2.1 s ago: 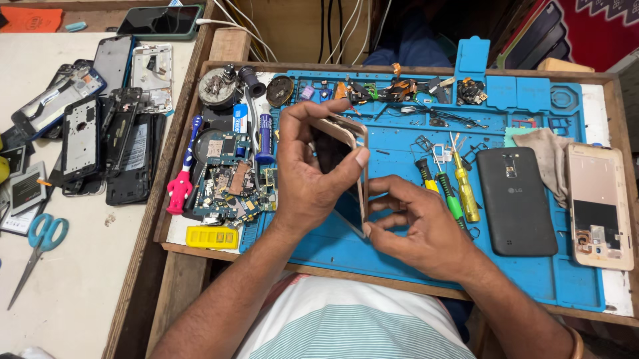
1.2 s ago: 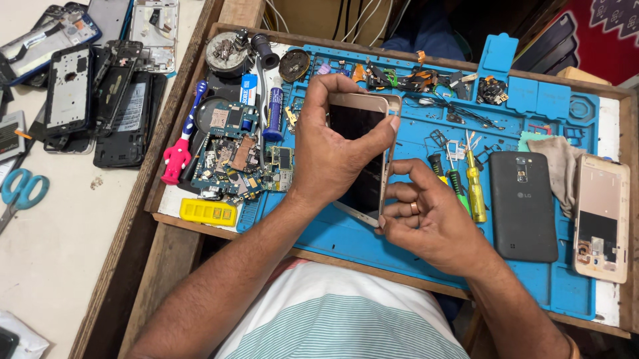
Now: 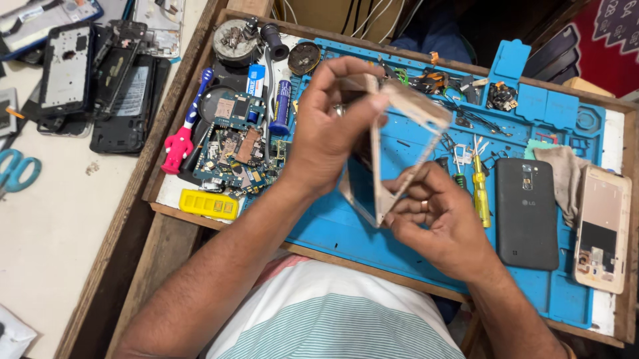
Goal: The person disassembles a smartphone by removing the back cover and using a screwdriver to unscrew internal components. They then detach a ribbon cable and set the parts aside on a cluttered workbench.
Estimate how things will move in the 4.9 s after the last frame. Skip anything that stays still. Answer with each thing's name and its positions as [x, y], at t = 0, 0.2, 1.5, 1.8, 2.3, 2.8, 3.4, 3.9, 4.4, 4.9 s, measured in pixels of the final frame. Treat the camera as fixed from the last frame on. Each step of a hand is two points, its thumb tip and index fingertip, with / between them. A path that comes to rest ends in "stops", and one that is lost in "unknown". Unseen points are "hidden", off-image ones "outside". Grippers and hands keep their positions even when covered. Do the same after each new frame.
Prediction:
smartphone screen assembly with black ribbon cables: [359, 160] [321, 150] [345, 160] [401, 134] [428, 168] [412, 149] [412, 157] [407, 171] [407, 189] [398, 216]
rose-gold hollow phone midframe: [407, 152] [414, 143] [385, 125] stops
left hand: [382, 99]/[374, 69] [289, 81]/[344, 53] [305, 89]/[372, 48] [321, 88]/[373, 88] [351, 174]/[366, 194] [330, 164]/[372, 173] [336, 173]/[367, 185] [354, 190]/[366, 214] [375, 234]/[378, 238] [384, 238]/[392, 209]
right hand: [395, 224]/[400, 188] [413, 206]/[420, 163] [372, 231]/[363, 228] [480, 165]/[460, 164] [535, 144]/[482, 143] [503, 151]/[465, 131] [510, 146]/[468, 135] [512, 150]/[462, 137] [476, 157]/[453, 139] [437, 178]/[425, 157]

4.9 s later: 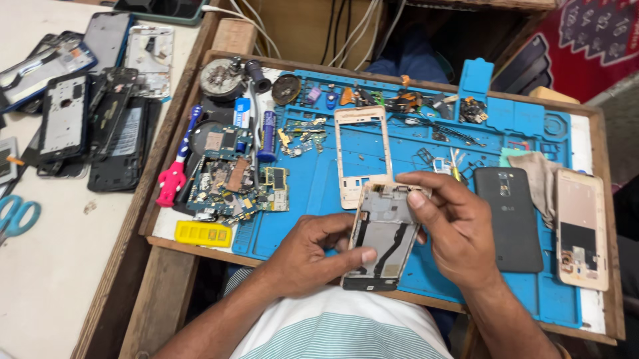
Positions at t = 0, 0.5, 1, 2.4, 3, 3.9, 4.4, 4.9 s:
smartphone screen assembly with black ribbon cables: [382, 236] [373, 243] [371, 242] [371, 242] [355, 234] [360, 221] [363, 218] [368, 221]
left hand: [371, 258]/[377, 230] [366, 210]/[369, 185] [354, 204]/[357, 189] [354, 195]/[356, 186] [328, 199]/[356, 189] [326, 169]/[342, 157] [343, 193]/[349, 169] [350, 202]/[368, 190]
right hand: [415, 198]/[403, 180] [399, 208]/[393, 183] [397, 209]/[391, 183] [395, 207]/[386, 182] [347, 313]/[372, 253] [386, 211]/[403, 160] [377, 208]/[384, 163] [381, 200]/[383, 171]

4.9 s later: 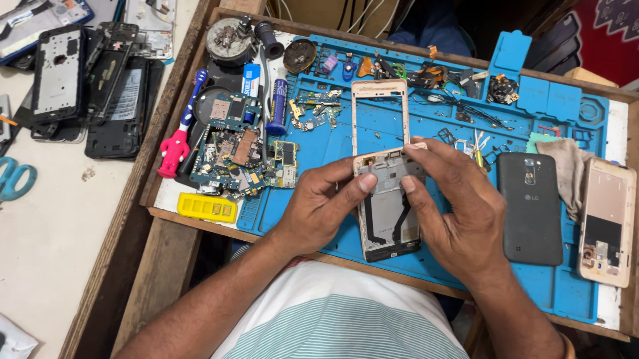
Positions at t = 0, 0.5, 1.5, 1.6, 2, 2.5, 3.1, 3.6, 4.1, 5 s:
smartphone screen assembly with black ribbon cables: [388, 204] [396, 215] [368, 184] [361, 174] [340, 159] [345, 167] [340, 177] [343, 172] [323, 154] [333, 160]
yellow and black screwdriver: [432, 183] [432, 183] [432, 183] [432, 183] [432, 183] [432, 183] [432, 183] [432, 183] [432, 183] [447, 187]
left hand: [369, 182]/[389, 168] [402, 228]/[412, 185] [358, 164]/[366, 132] [351, 155]/[356, 126] [331, 138]/[335, 112] [335, 139]/[363, 117] [331, 139]/[377, 146] [328, 138]/[364, 127] [303, 124]/[340, 108] [318, 129]/[334, 117]
right hand: [405, 181]/[412, 149] [415, 189]/[431, 176] [434, 178]/[432, 155] [413, 193]/[413, 171] [380, 234]/[377, 204] [371, 253]/[371, 222] [353, 255]/[357, 232] [363, 265]/[375, 226] [379, 211]/[374, 191] [414, 184]/[416, 173]

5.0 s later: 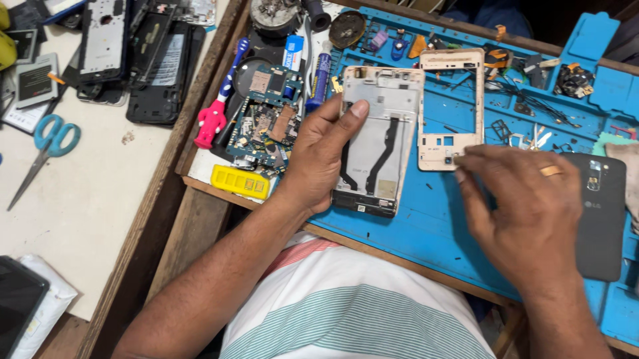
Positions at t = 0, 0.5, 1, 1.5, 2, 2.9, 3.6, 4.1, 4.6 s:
smartphone screen assembly with black ribbon cables: [375, 140] [386, 166] [405, 170] [405, 170] [433, 175] [427, 158] [430, 156] [438, 159] [436, 161]
rose-gold hollow phone midframe: [451, 110] [472, 129] stops
yellow and black screwdriver: [505, 182] [509, 184] [546, 166] [580, 164] [632, 155] [491, 184] [455, 181] [459, 186] [465, 186]
left hand: [363, 104]/[379, 92] [389, 163]/[361, 89] [430, 233]/[422, 190] [367, 350]/[390, 310] [397, 251]/[403, 209] [408, 235]/[406, 210] stops
right hand: [460, 174]/[464, 163] [514, 192]/[543, 186] [534, 178]/[551, 168] [555, 181]/[561, 171] [590, 175]/outside [478, 217]/[549, 179] [440, 223]/[484, 185] [437, 227]/[472, 188] [434, 229]/[476, 183]

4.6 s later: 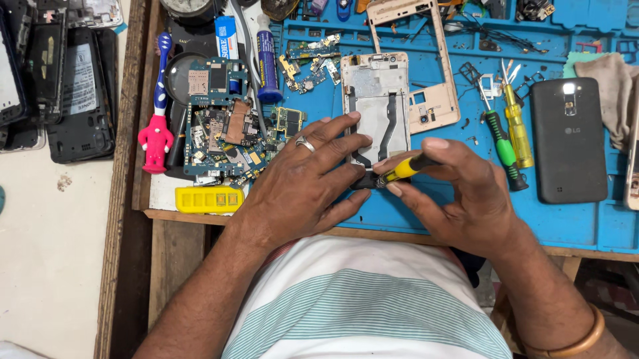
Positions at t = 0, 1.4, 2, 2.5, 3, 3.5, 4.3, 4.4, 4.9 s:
smartphone screen assembly with black ribbon cables: [376, 121] [357, 130] [367, 128] [360, 130] stops
yellow and black screwdriver: [404, 170] [494, 101] [467, 129] [418, 155] [398, 176] [399, 173] [404, 167] [396, 176] [412, 158]
left hand: [367, 195]/[357, 175] [361, 200]/[345, 178] stops
right hand: [394, 188]/[428, 138] [461, 118]/[564, 61] [431, 165]/[514, 95] [397, 182]/[453, 113] [384, 195]/[418, 148] [385, 193]/[420, 144] [377, 184]/[428, 135] [382, 193]/[414, 148] [399, 183]/[446, 121]

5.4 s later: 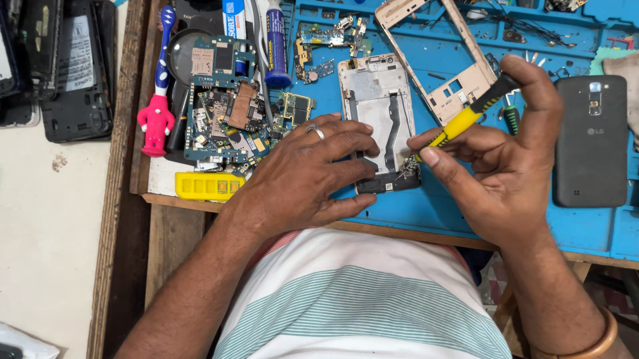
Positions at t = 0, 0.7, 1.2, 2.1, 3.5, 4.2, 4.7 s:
smartphone screen assembly with black ribbon cables: [379, 123] [390, 119] [392, 120] [390, 123] [394, 120] [390, 122] [387, 132]
yellow and black screwdriver: [460, 124] [451, 121] [445, 135] [429, 166] [439, 155] [432, 159] [418, 169]
left hand: [368, 204]/[365, 174] [369, 194]/[372, 169] [369, 197]/[370, 172] [366, 199]/[371, 170] [369, 200]/[352, 174] [363, 197]/[353, 174] [366, 207]/[358, 179]
right hand: [435, 150]/[509, 68] [434, 151]/[488, 68] [425, 163]/[490, 82] [413, 194]/[445, 136] [406, 177]/[468, 118] [408, 181]/[461, 128] [405, 194]/[441, 150]

